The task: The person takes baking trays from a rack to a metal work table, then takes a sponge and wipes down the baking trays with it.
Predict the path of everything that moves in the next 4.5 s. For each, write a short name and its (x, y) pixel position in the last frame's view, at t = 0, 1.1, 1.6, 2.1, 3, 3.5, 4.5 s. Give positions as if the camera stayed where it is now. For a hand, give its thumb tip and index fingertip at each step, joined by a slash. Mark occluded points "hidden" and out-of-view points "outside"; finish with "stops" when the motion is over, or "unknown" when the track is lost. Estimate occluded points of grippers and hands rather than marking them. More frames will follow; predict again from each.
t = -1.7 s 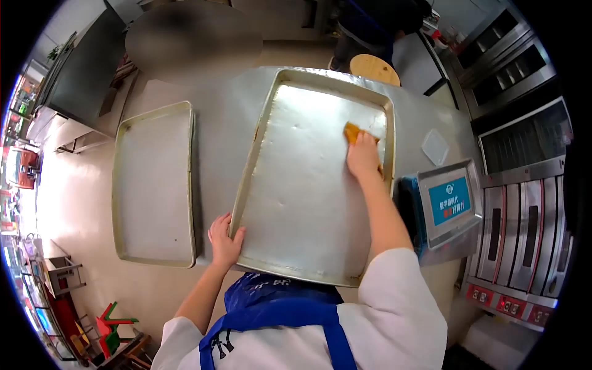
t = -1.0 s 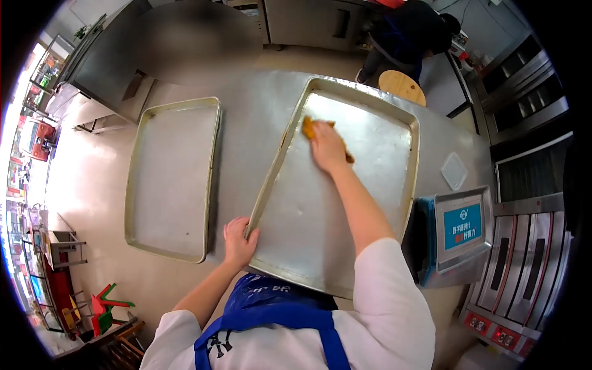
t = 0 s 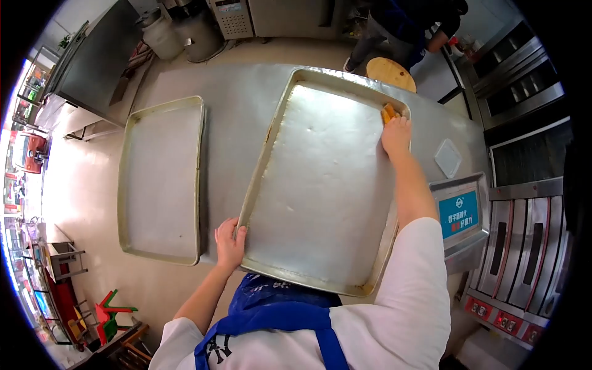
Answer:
orange cleaning cloth: (389, 115) (338, 270) (250, 232) (213, 212) (380, 139) (295, 112) (225, 243)
metal baking tray: (326, 179) (281, 216) (275, 213) (280, 218) (307, 187) (318, 181) (302, 201)
left hand: (243, 229)/(240, 220) (242, 231)/(238, 215) (234, 227)/(239, 214) (208, 223)/(227, 212) (241, 235)/(238, 222) (240, 234)/(239, 226) (221, 233)/(234, 225)
right hand: (389, 125)/(394, 124) (334, 275)/(338, 275) (245, 243)/(254, 241) (210, 226)/(215, 219) (374, 148)/(383, 139) (297, 128)/(295, 114) (234, 235)/(233, 240)

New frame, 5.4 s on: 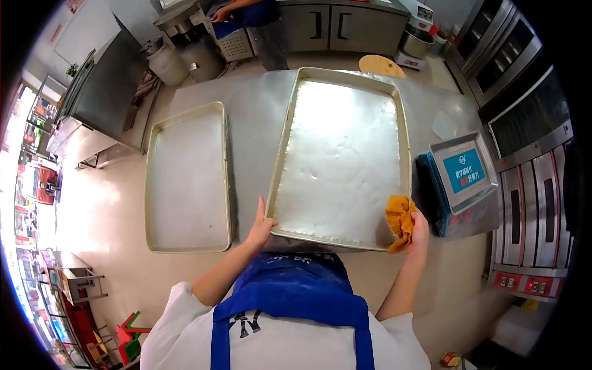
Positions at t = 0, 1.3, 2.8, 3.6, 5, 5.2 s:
orange cleaning cloth: (400, 220) (224, 217) (326, 84) (300, 148) (381, 112) (378, 143)
metal baking tray: (342, 157) (188, 182) stops
metal baking tray: hidden (292, 161) (332, 123) (326, 135) (339, 139) (337, 148)
left hand: (274, 222)/(261, 199) (141, 243)/(147, 237) (278, 193)/(270, 180) (278, 197)/(269, 181) (273, 192)/(273, 180) (273, 190)/(273, 179)
right hand: (414, 213)/(407, 206) (229, 201)/(224, 204) (310, 88)/(322, 82) (306, 152)/(298, 141) (375, 113)/(392, 109) (372, 143)/(390, 145)

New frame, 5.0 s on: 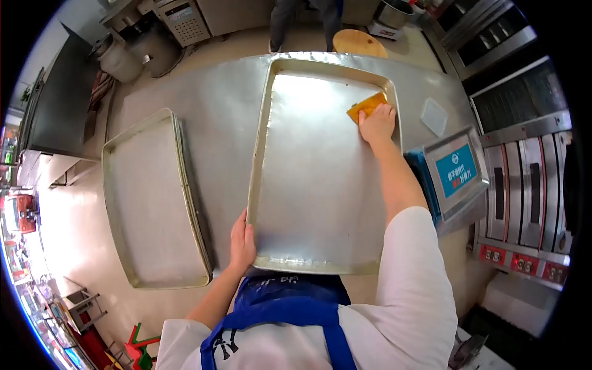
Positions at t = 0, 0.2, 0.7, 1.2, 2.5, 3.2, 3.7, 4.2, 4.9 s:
orange cleaning cloth: (368, 108) (367, 150) (350, 244) (260, 233) (284, 97) (257, 254) (204, 246) (259, 254) (385, 243)
metal baking tray: (324, 162) (321, 176) (313, 194) (312, 190) (321, 159) (328, 169) stops
left hand: (250, 227)/(247, 210) (249, 225)/(246, 210) (249, 227)/(249, 210) (222, 222)/(241, 211) (249, 233)/(242, 220) (225, 244)/(236, 229) (232, 257)/(238, 250) (242, 251)/(249, 236) (261, 253)/(240, 230)
right hand: (362, 111)/(382, 105) (359, 151)/(380, 152) (348, 243)/(358, 250) (259, 231)/(260, 237) (274, 108)/(274, 97) (257, 248)/(264, 253) (209, 250)/(216, 248) (263, 255)/(271, 255) (394, 231)/(394, 221)

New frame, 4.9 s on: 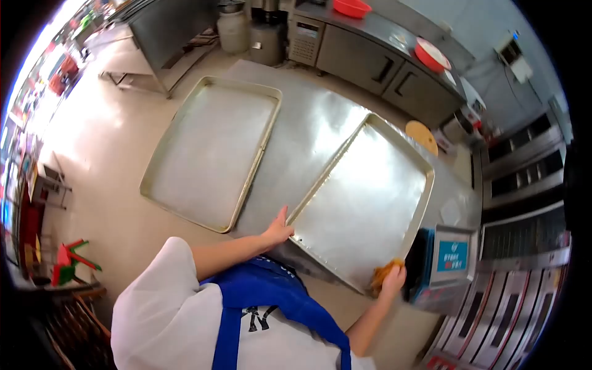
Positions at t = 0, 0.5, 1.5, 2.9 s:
orange cleaning cloth: (385, 275) (361, 253) (323, 209) (376, 134)
metal baking tray: (366, 201) (328, 175) (209, 155) (259, 127)
left hand: (293, 231)/(284, 206) (241, 204)/(245, 190) (146, 188)/(142, 186) (303, 205)/(302, 193)
right hand: (397, 265)/(398, 262) (380, 247)/(371, 240) (339, 198)/(329, 191) (368, 137)/(374, 127)

